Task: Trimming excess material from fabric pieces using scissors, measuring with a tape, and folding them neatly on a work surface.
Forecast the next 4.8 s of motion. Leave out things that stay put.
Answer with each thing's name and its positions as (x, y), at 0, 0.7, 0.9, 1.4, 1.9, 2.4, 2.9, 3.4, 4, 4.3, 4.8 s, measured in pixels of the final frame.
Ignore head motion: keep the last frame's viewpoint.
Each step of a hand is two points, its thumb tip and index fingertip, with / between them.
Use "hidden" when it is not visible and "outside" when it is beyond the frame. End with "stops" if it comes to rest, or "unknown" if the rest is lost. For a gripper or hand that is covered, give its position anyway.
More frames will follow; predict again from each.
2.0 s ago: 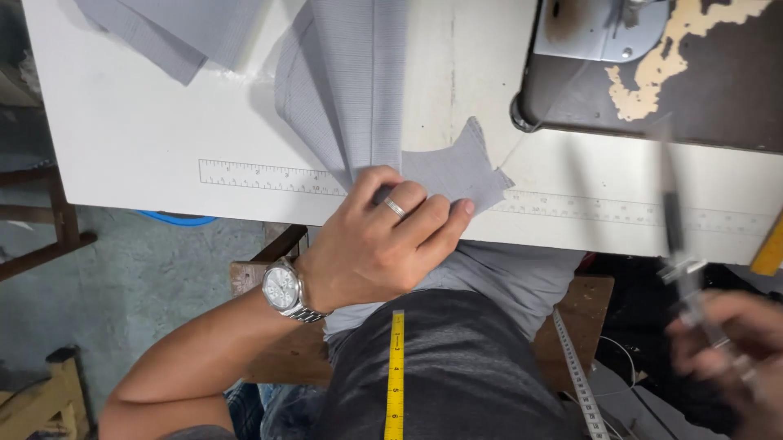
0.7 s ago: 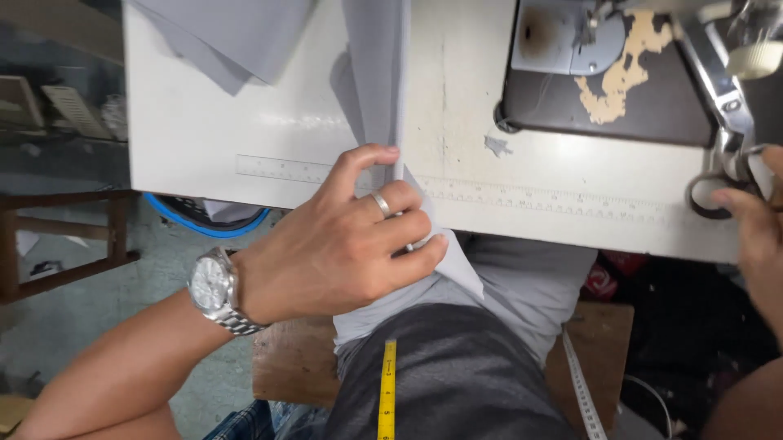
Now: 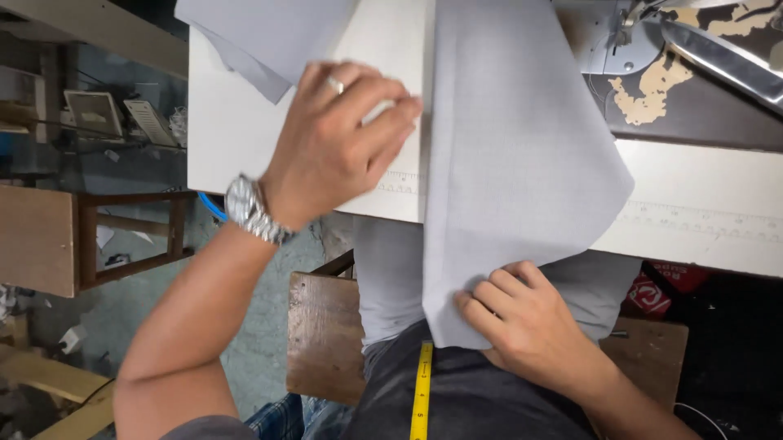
large metal scissors: (734, 67) (734, 67) (734, 67) (778, 112) (637, 250) (621, 253) (539, 279) outside outside stops
gray fabric piece: (508, 171) (509, 135) (496, 218) (454, 208) (446, 236) (449, 238) (444, 269) (404, 273) (392, 294) stops
gray fabric piece: hidden hidden outside outside (415, 57) (421, 68) (437, 118) (437, 118) (429, 163) (367, 212) (407, 156)
left hand: (412, 118)/(415, 110) (431, 268)/(424, 267) (405, 341)/(399, 329) (438, 149)/(417, 129) (390, 201)/(401, 202) (399, 228)/(399, 230) (414, 261)/(419, 262) (299, 291)/(291, 283) (358, 301)/(376, 275) (117, 34)/(126, 36) (264, 21)/(215, 61)
right hand: (478, 333)/(464, 301) (509, 182)/(526, 160) (628, 185)/(659, 160) outside (740, 334)/(718, 298) (695, 327)/(696, 298) (603, 337)/(616, 328) (719, 291)/(734, 258) (534, 227)/(556, 144) (516, 236)/(502, 190) (595, 180)/(610, 136)

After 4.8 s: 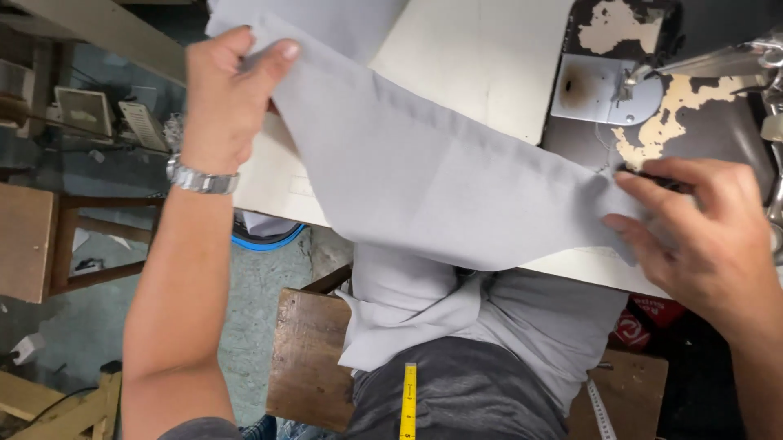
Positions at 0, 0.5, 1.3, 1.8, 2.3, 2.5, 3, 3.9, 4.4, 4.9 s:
large metal scissors: (776, 165) (776, 165) (776, 165) (776, 165) (776, 165) (776, 165) (776, 165) (776, 165) outside outside
gray fabric piece: (428, 183) (416, 175) (513, 169) (583, 198) (579, 199) (575, 205) (588, 216) (573, 211) (569, 191) (557, 190)
left hand: (298, 44)/(247, 78) (237, 11)/(182, 69) (561, 95)/(565, 79) (597, 162)/(601, 105) (584, 162)/(583, 118) (587, 169)/(591, 118) (595, 205)/(611, 155) (576, 194)/(586, 105) (593, 141)/(574, 155) (588, 126)/(571, 146)
right hand: (606, 219)/(623, 180) (575, 181)/(583, 141) (539, 205)/(619, 90) (617, 192)/(649, 150) (639, 202)/(692, 193) (604, 184)/(650, 164) (628, 212)/(678, 209) (609, 196)/(645, 186) (766, 235)/outside (761, 307)/outside

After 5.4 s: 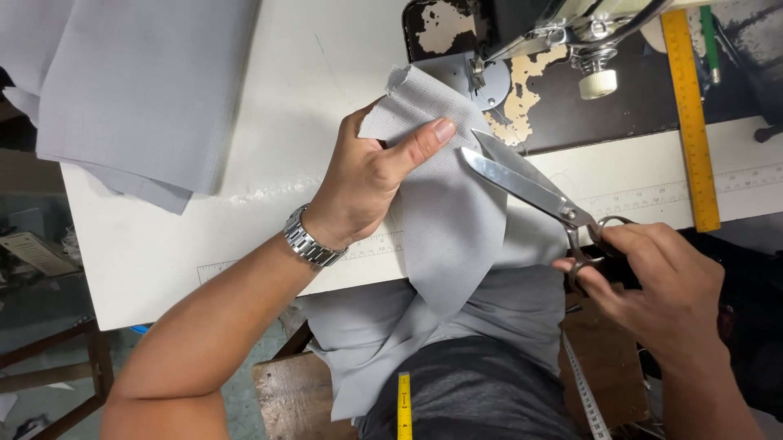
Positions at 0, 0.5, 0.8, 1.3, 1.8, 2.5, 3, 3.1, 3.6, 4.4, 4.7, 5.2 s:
large metal scissors: (563, 209) (565, 209) (592, 208) (570, 209) (570, 212) (570, 206) (668, 107) (645, 96) (704, 176) stops
gray fabric piece: (450, 208) (454, 205) (456, 201) (457, 208) (455, 207) (455, 205) (462, 211) (456, 221) (527, 363) (471, 280) (470, 282) (450, 276)
left hand: (448, 136)/(450, 127) (442, 133)/(444, 123) (437, 131)/(435, 119) (444, 135)/(441, 124) (446, 136)/(446, 125) (449, 137)/(445, 127) (464, 140)/(441, 94) (460, 158)/(443, 131) (449, 329)/(429, 314) (502, 297)/(491, 279) (502, 303)/(490, 288) (479, 298)/(469, 293)
right hand: (554, 267)/(604, 238) (558, 259)/(602, 236) (596, 253)/(626, 237) (563, 262)/(611, 234) (564, 267)/(614, 239) (573, 257)/(618, 232) (646, 150)/(687, 133) (636, 137)/(677, 121) (543, 316)/(548, 298) (528, 308)/(545, 282) (521, 299)/(530, 289) (511, 298)/(529, 296)

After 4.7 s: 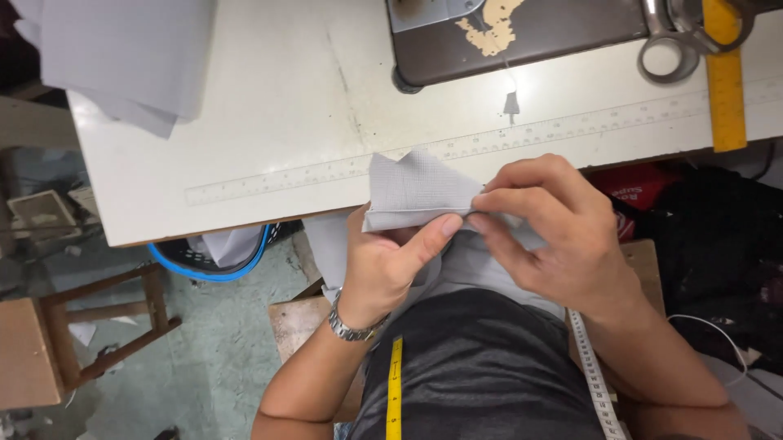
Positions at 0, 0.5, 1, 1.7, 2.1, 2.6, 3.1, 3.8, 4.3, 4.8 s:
large metal scissors: (679, 27) (679, 27) (679, 27) (679, 27) (679, 27) (679, 27) (679, 27) (696, 4) (526, 189) (520, 189)
gray fabric piece: (422, 196) (400, 188) (398, 194) (399, 195) (389, 195) (411, 222) (374, 202) (389, 138) (366, 127) (373, 134)
left hand: (455, 218)/(448, 205) (433, 213)/(425, 209) (427, 218)/(416, 224) (434, 221)/(424, 220) (418, 217)/(405, 218) (428, 240)/(397, 237) (388, 219)/(374, 199) (392, 135)/(374, 114) (389, 143)/(373, 126) (395, 150)/(385, 137)
right hand: (474, 212)/(480, 199) (460, 209)/(472, 203) (461, 209)/(468, 214) (448, 207)/(456, 211) (497, 204)/(508, 191) (469, 192)/(487, 200) (561, 103)/(578, 83) (667, 86)/(738, 86) (546, 242)/(580, 215) (542, 239)/(583, 207)

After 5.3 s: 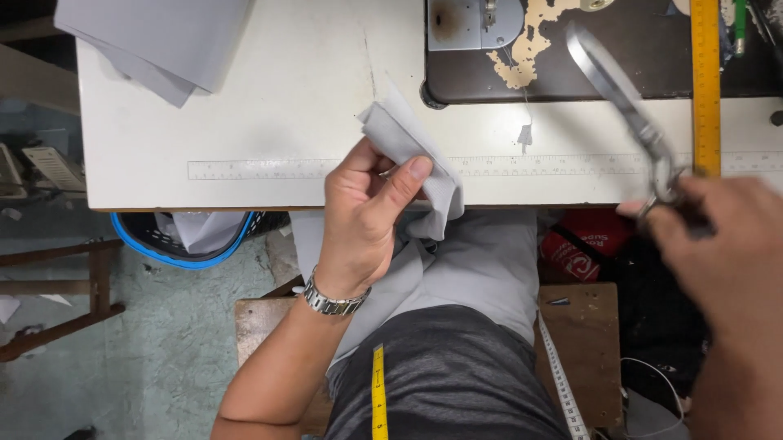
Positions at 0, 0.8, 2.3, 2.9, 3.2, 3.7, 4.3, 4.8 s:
large metal scissors: (646, 134) (672, 83) stops
gray fabric piece: (418, 159) (535, 213) (438, 236) (410, 216) (389, 208) (401, 260) (433, 214) (426, 179)
left hand: (425, 166)/(420, 146) (504, 186)/(507, 164) (434, 209)/(426, 199) (453, 224)/(454, 207) (393, 244)/(430, 209) (450, 252)/(448, 241) (368, 212)/(348, 175) (448, 202)/(463, 227)
right hand: (627, 209)/(660, 193) (518, 222)/(526, 205) (484, 199)/(477, 217) (476, 205)/(490, 215) (522, 218)/(537, 216) (511, 179)/(523, 195) (478, 217)/(492, 201) (509, 229)/(504, 229)

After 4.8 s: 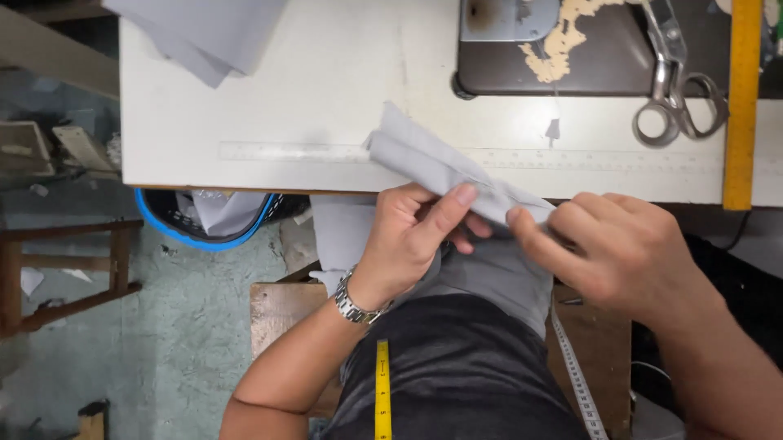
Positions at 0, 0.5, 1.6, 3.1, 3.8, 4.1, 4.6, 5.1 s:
gray fabric piece: (447, 171) (438, 206) (439, 182) (616, 122) (629, 126) (621, 129) (650, 137) (550, 156)
left hand: (468, 194)/(481, 220) (478, 229)/(488, 217) (430, 218)/(421, 190) (486, 122)/(427, 145) (484, 118)/(427, 143) (478, 117)/(428, 141) (467, 127)/(421, 148) (474, 124)/(429, 156)
right hand: (526, 224)/(522, 223) (528, 198)/(530, 200) (490, 209)/(495, 196) (500, 148)/(513, 143) (505, 131)/(510, 135) (502, 128)/(508, 130) (503, 129)/(505, 135) (568, 132)/(569, 129)

